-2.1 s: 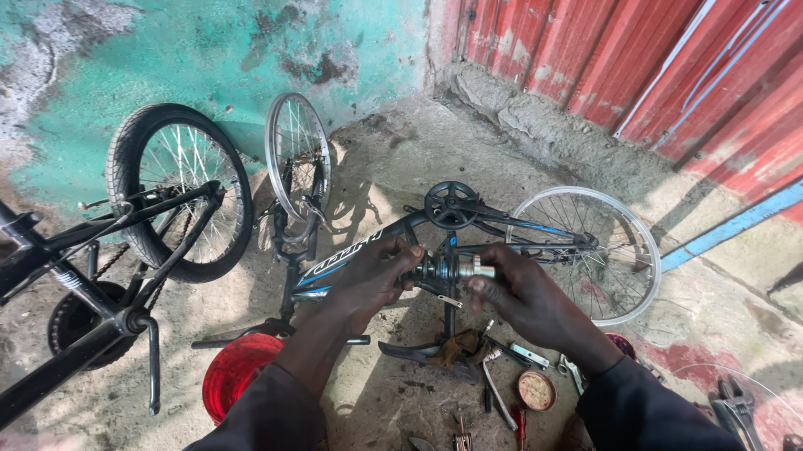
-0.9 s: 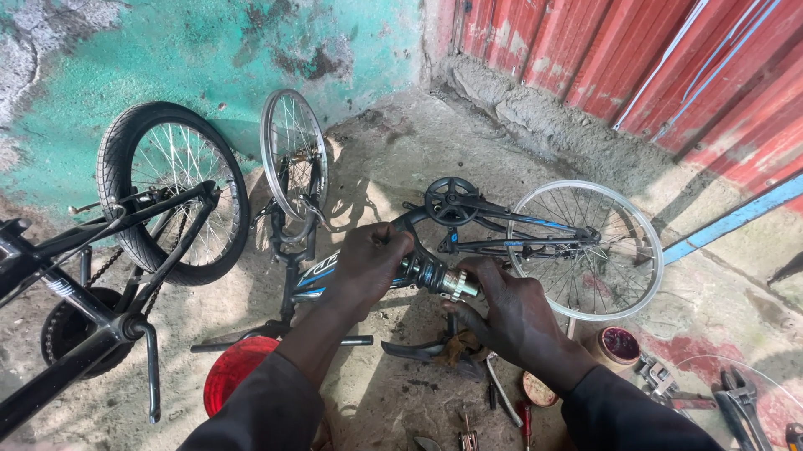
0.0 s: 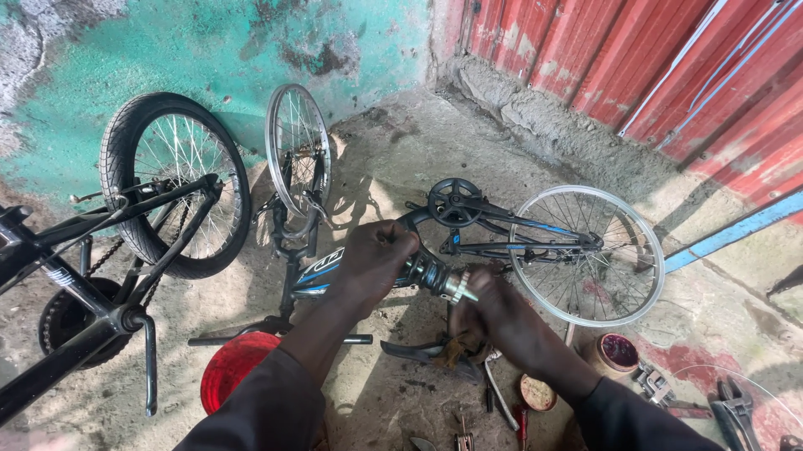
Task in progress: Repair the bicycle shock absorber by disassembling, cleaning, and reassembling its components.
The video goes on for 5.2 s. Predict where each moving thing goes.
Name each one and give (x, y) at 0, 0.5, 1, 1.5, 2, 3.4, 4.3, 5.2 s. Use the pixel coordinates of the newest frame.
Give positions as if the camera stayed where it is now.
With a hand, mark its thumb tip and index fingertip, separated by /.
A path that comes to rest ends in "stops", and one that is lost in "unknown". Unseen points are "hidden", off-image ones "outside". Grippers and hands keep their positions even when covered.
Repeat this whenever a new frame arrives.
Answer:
coil-spring shock absorber with silver ends: (437, 278) (437, 281) (439, 278) (442, 279) (442, 284) (432, 289) (432, 295) (441, 296)
left hand: (416, 242)/(413, 254) (416, 243)/(401, 260) (416, 239)/(405, 257) (420, 245)/(407, 260) (420, 248)/(413, 263) (412, 254)/(403, 265) (410, 254)/(394, 270) (418, 253)/(406, 271)
right hand: (481, 279)/(459, 315) (448, 310)/(465, 273) (454, 315)/(467, 273) (438, 331)/(468, 272) (446, 315)/(465, 277) (449, 299)/(463, 317) (468, 272)/(450, 355) (467, 279)/(453, 341)

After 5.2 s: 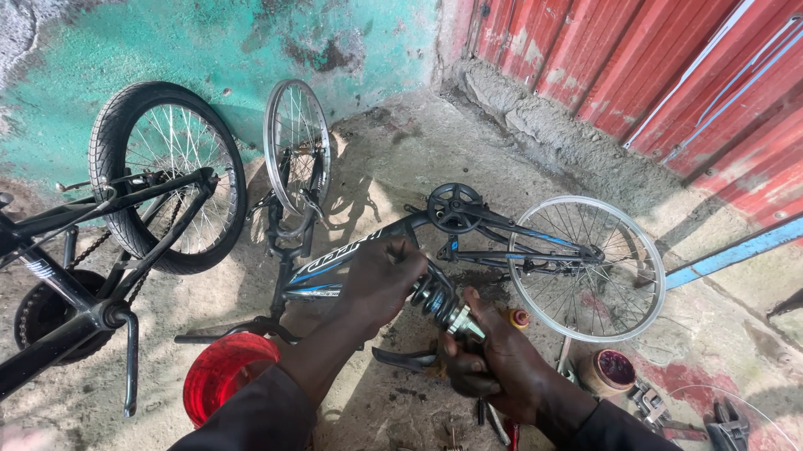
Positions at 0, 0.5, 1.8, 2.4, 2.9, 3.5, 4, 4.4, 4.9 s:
coil-spring shock absorber with silver ends: (442, 303) (439, 304) (438, 291) (448, 329) (441, 345) (443, 345) (446, 351) (449, 352) (441, 345)
left hand: (420, 258)/(408, 276) (416, 260)/(408, 278) (419, 255)/(416, 269) (410, 282)/(413, 298) (415, 302)/(418, 315) (416, 296)/(418, 314) (427, 305)/(421, 326) (434, 304)/(431, 326) (413, 284)/(436, 310)
right hand: (469, 288)/(452, 350) (472, 281)/(439, 351) (440, 321)/(461, 289) (467, 356)/(482, 306) (443, 376)/(455, 341) (447, 375)/(457, 341) (443, 381)/(453, 340) (456, 374)/(462, 369) (455, 378)/(467, 343)

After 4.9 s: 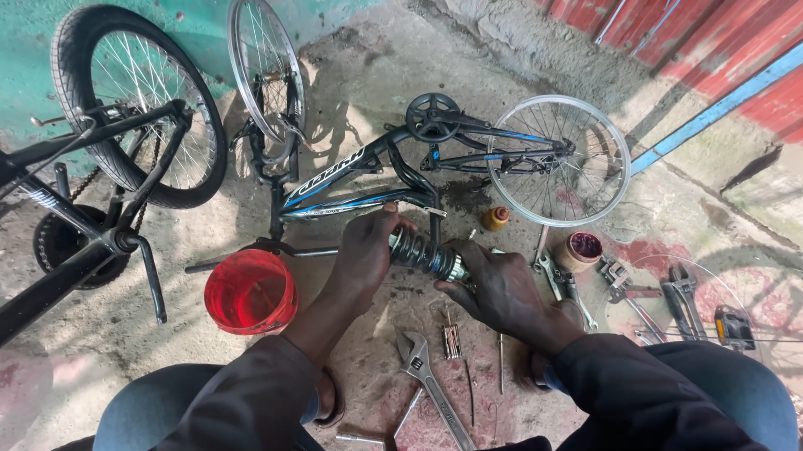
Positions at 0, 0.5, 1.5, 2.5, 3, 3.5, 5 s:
coil-spring shock absorber with silver ends: (425, 256) (422, 250) (432, 249) (472, 266) (478, 253) (473, 243) (474, 256)
left hand: (391, 200)/(418, 224) (392, 213)/(384, 237) (398, 199)/(411, 235) (436, 230)/(455, 272) (475, 248)/(450, 251) (410, 212)/(433, 270) (470, 243)/(437, 249)
right hand: (441, 283)/(450, 251) (445, 269)/(446, 276) (450, 289)/(469, 239) (476, 275)/(498, 249) (475, 222)/(458, 267) (482, 241)/(499, 231) (471, 223)/(464, 258)

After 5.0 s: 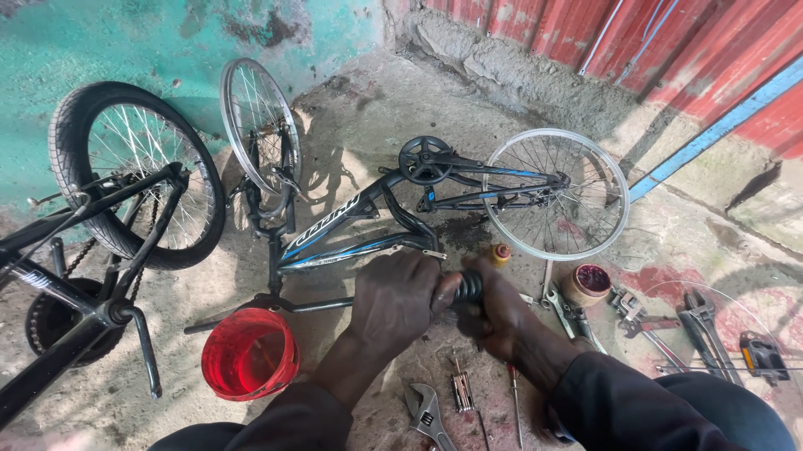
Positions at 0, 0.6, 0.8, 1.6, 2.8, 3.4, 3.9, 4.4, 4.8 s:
coil-spring shock absorber with silver ends: (465, 287) (464, 276) (467, 282) (455, 272) (465, 277) (463, 282) (461, 282) (468, 280) (461, 294)
left hand: (459, 275)/(428, 283) (426, 257)/(429, 295) (451, 270)/(432, 291) (395, 247)/(428, 291) (428, 262)/(430, 310) (446, 273)/(427, 293) (432, 270)/(425, 307) (427, 267)/(436, 317) (439, 280)/(442, 305)
right hand: (461, 254)/(457, 289) (477, 249)/(465, 265) (473, 248)/(461, 281) (473, 241)/(473, 254) (491, 245)/(473, 263) (471, 254)/(473, 286) (477, 247)/(475, 264) (491, 241)/(469, 261) (472, 262)/(461, 268)

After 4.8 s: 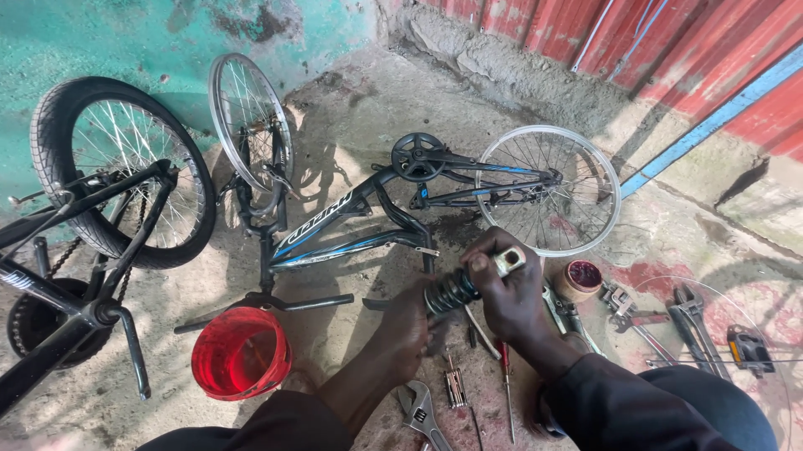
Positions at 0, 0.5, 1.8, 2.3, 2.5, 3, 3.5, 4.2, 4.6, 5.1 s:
left hand: (437, 273)/(440, 298) (430, 267)/(423, 327) (409, 277)/(417, 326) (437, 330)/(425, 291) (437, 283)/(423, 304) (437, 286)/(417, 306) (445, 296)/(424, 317) (418, 274)/(440, 321) (432, 290)/(417, 308) (421, 278)/(414, 306)
right hand: (470, 255)/(458, 261) (483, 239)/(469, 259) (476, 262)/(469, 274) (477, 258)/(474, 273) (472, 260)/(468, 276) (458, 265)/(459, 289) (455, 275)/(455, 295) (492, 253)/(469, 264) (466, 273)/(464, 286) (468, 252)/(460, 286)

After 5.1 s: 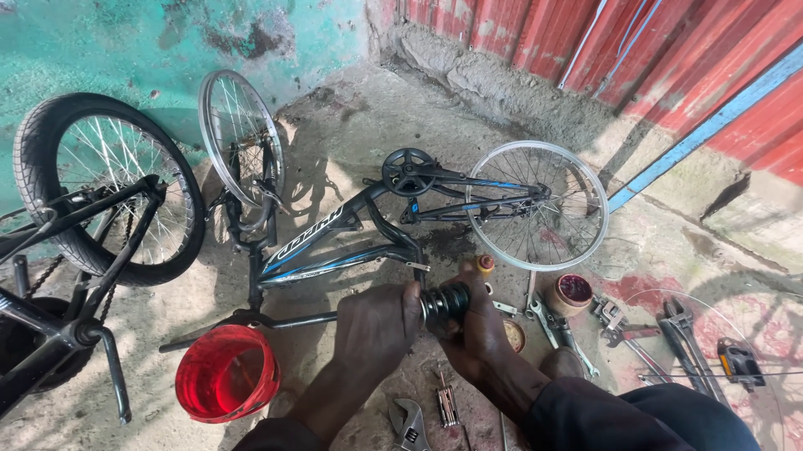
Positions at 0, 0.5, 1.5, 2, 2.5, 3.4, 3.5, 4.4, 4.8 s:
coil-spring shock absorber with silver ends: (443, 302) (443, 297) (459, 297) (452, 289) (448, 235) (445, 264) (438, 259) (407, 265) (405, 264)
left hand: (416, 286)/(409, 315) (408, 285)/(406, 307) (427, 275)/(423, 331) (425, 272)/(415, 305) (427, 222)/(405, 259) (409, 245)/(415, 280) (407, 243)/(400, 285) (360, 256)/(389, 282) (355, 261)/(389, 278)
right hand: (462, 260)/(454, 294) (456, 266)/(455, 290) (484, 275)/(467, 282) (465, 249)/(461, 272) (467, 188)/(449, 225) (462, 227)/(451, 245) (451, 226)/(443, 247) (430, 261)/(403, 235) (422, 250)/(404, 235)

